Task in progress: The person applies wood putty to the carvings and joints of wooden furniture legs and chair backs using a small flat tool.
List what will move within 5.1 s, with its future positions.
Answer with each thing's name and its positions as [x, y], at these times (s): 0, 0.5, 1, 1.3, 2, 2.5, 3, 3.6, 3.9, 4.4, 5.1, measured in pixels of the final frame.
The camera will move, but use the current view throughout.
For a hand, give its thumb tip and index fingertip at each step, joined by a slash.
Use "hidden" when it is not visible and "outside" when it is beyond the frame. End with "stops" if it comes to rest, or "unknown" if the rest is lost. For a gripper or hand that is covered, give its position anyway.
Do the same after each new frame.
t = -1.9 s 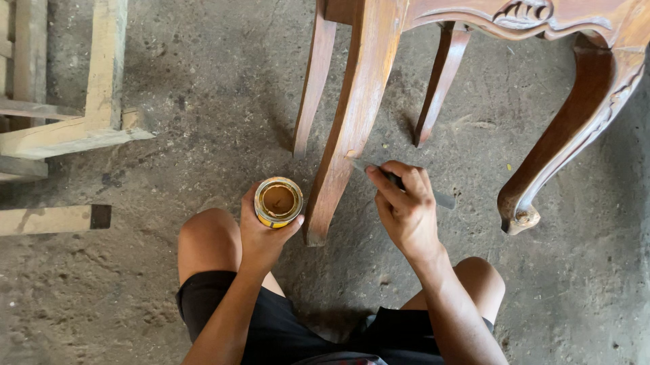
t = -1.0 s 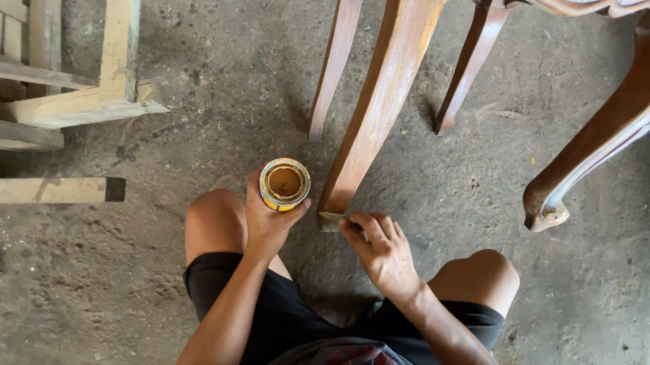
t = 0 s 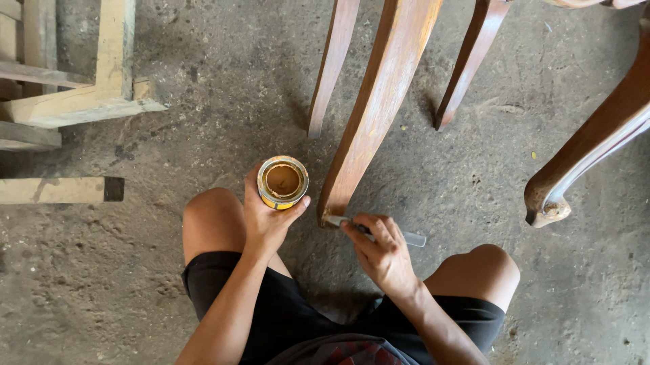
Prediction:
small open can of wood putty: [282, 182] [286, 176] [310, 183] [335, 184] outside outside outside outside outside outside outside
small flat metal putty knife: [372, 230] [377, 249] [445, 251] [521, 257] hidden hidden hidden outside outside outside outside
left hand: [307, 197]/[269, 162] [311, 192]/[274, 158] [337, 201]/[314, 171] [356, 200]/[337, 163] outside outside outside outside outside outside outside
right hand: [356, 239]/[345, 223] [363, 258]/[353, 241] [451, 250]/[455, 237] [517, 246]/[530, 230] [633, 62]/[649, 39] outside outside outside outside outside outside

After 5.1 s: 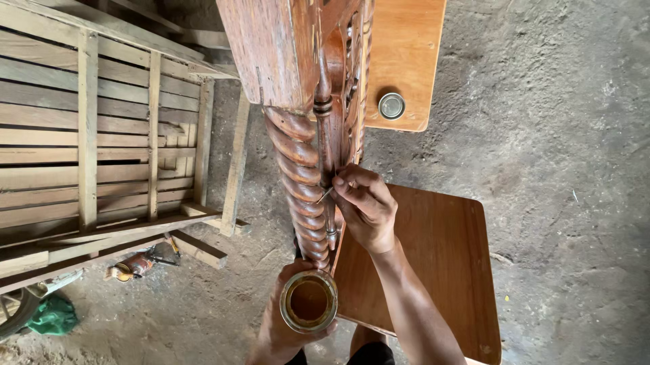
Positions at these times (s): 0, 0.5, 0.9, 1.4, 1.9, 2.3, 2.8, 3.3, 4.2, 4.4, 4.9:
small open can of wood putty: [309, 301] [307, 301] [307, 302] [308, 304] [306, 304] [304, 306] [298, 301] [285, 269] [260, 270] [259, 268] [255, 267]
small flat metal putty knife: [342, 184] [351, 184] [365, 180] [367, 189] [372, 185] [366, 167] [358, 149] [338, 204] [351, 178] [343, 178] [352, 177]
left hand: [337, 320]/[310, 263] [336, 317]/[309, 262] [335, 321]/[307, 264] [334, 321]/[309, 266] [333, 321]/[305, 265] [330, 322]/[304, 268] [323, 319]/[299, 267] [306, 294]/[279, 242] [275, 303]/[262, 238] [275, 300]/[260, 238] [275, 298]/[255, 237]
right hand: [331, 189]/[335, 180] [347, 187]/[347, 179] [352, 187]/[349, 175] [345, 200]/[337, 195] [342, 197]/[335, 193] [349, 185]/[339, 183] [356, 174]/[339, 173] [339, 210]/[333, 192] [345, 181]/[334, 163] [344, 185]/[327, 163] [353, 187]/[337, 163]

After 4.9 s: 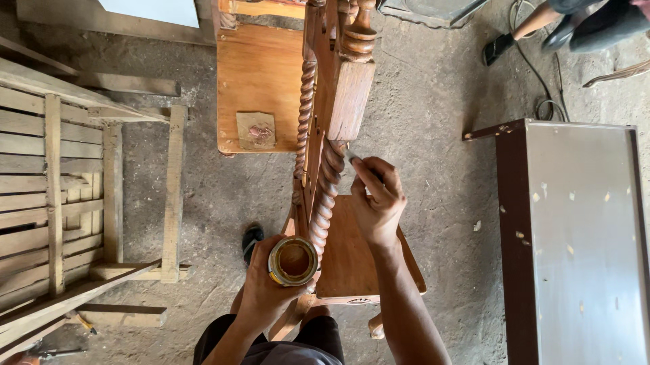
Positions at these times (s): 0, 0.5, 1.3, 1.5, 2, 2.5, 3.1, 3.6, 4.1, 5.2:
small open can of wood putty: [292, 262] [294, 260] [294, 243] [298, 248] [284, 250] [285, 254] stops
small flat metal putty knife: [366, 171] [365, 172] [364, 258] [363, 260] [373, 215] [371, 160] [382, 154] [380, 164] [383, 160] [386, 165]
left hand: [317, 280]/[285, 237] [315, 279]/[288, 237] [311, 258]/[281, 219] [311, 253]/[283, 219] [302, 263]/[270, 224] [304, 270]/[272, 227] stops
right hand: [363, 179]/[357, 163] [365, 176]/[358, 162] [349, 267]/[340, 249] [340, 264]/[330, 247] [365, 213]/[360, 200] [364, 167]/[358, 150] [373, 158]/[364, 142] [370, 169]/[358, 149] [376, 163]/[364, 141] [372, 170]/[358, 154]

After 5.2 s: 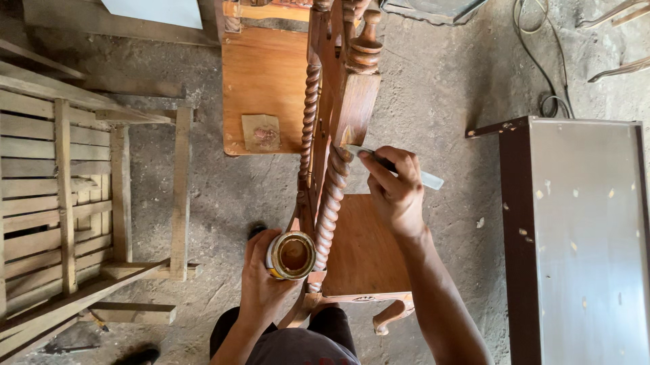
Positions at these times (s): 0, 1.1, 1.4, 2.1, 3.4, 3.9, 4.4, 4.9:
small open can of wood putty: [290, 255] [289, 257] [289, 257] [289, 256] [279, 254] [268, 262] [243, 270] outside
small flat metal putty knife: [391, 166] [395, 152] [389, 169] [407, 171] [394, 167] [382, 89] [398, 224] outside
carved wooden chair with one pale spindle: [326, 203] [326, 203] [326, 203] [326, 203] [326, 203] [333, 203] [346, 263] outside
left hand: [310, 267]/[279, 231] [306, 270]/[276, 233] [305, 268]/[276, 231] [306, 268]/[275, 231] [297, 264]/[268, 229] [288, 275]/[259, 236] [266, 286]/[244, 255] outside/[338, 363]
right hand: [377, 171]/[364, 156] [382, 161]/[368, 140] [375, 177]/[362, 159] [384, 163]/[369, 147] [394, 166]/[390, 150] [352, 92]/[392, 86] [368, 215]/[421, 208] outside

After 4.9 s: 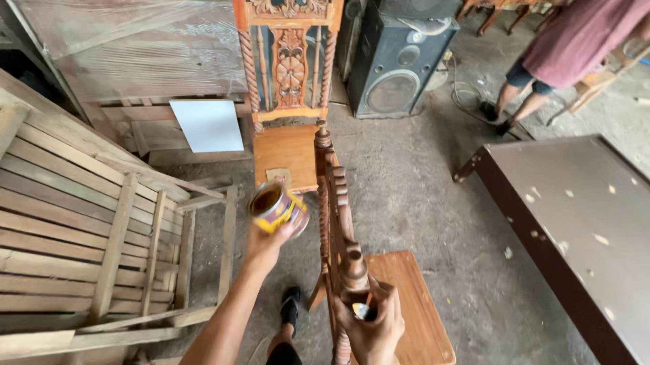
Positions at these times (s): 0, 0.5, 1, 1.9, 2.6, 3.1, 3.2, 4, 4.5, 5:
small open can of wood putty: [276, 210] [355, 289] [317, 331] outside outside outside outside [297, 234] [306, 223] [311, 246]
small flat metal putty knife: [365, 311] outside outside hidden outside outside [440, 364] [394, 145] [392, 189] [471, 194]
carved wooden chair with one pale spindle: [350, 284] [356, 352] [341, 359] [386, 335] [360, 289] [360, 289] [360, 289] [346, 216] [350, 205] [355, 224]
left hand: [290, 225]/[285, 198] [354, 325]/[373, 275] outside/[337, 323] outside outside/[316, 363] outside outside/[271, 363] [308, 256]/[299, 223] [315, 237]/[305, 208] [318, 267]/[310, 228]
right hand: [334, 298]/[371, 279] outside outside outside/[525, 343] outside outside outside/[434, 351] [369, 151]/[390, 146] [384, 191]/[390, 181] [454, 186]/[458, 189]

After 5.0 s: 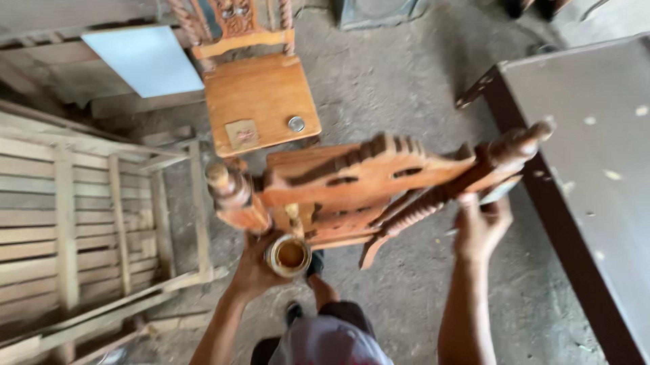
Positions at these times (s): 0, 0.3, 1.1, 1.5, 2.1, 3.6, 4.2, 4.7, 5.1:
small open can of wood putty: [287, 255] [296, 287] [288, 211] [288, 189] [268, 217] [259, 295] [261, 294] stops
small flat metal putty knife: [490, 201] [482, 245] [458, 163] [414, 257] [354, 217] [298, 214] [298, 205] [296, 201] [291, 198]
carved wooden chair with one pale spindle: [345, 213] [346, 239] [339, 189] [339, 171] stops
left hand: [296, 280]/[285, 234] [311, 316]/[291, 265] [301, 235]/[285, 201] [301, 212]/[285, 178] [291, 231]/[268, 199] [276, 304]/[259, 281] stops
right hand: [467, 191]/[473, 189] [472, 237]/[464, 239] [448, 150]/[441, 143] [402, 251]/[398, 253] [354, 220]/[350, 208] [291, 215]/[295, 200] [296, 213]/[298, 196] [294, 210]/[294, 195] [291, 209]/[288, 194]

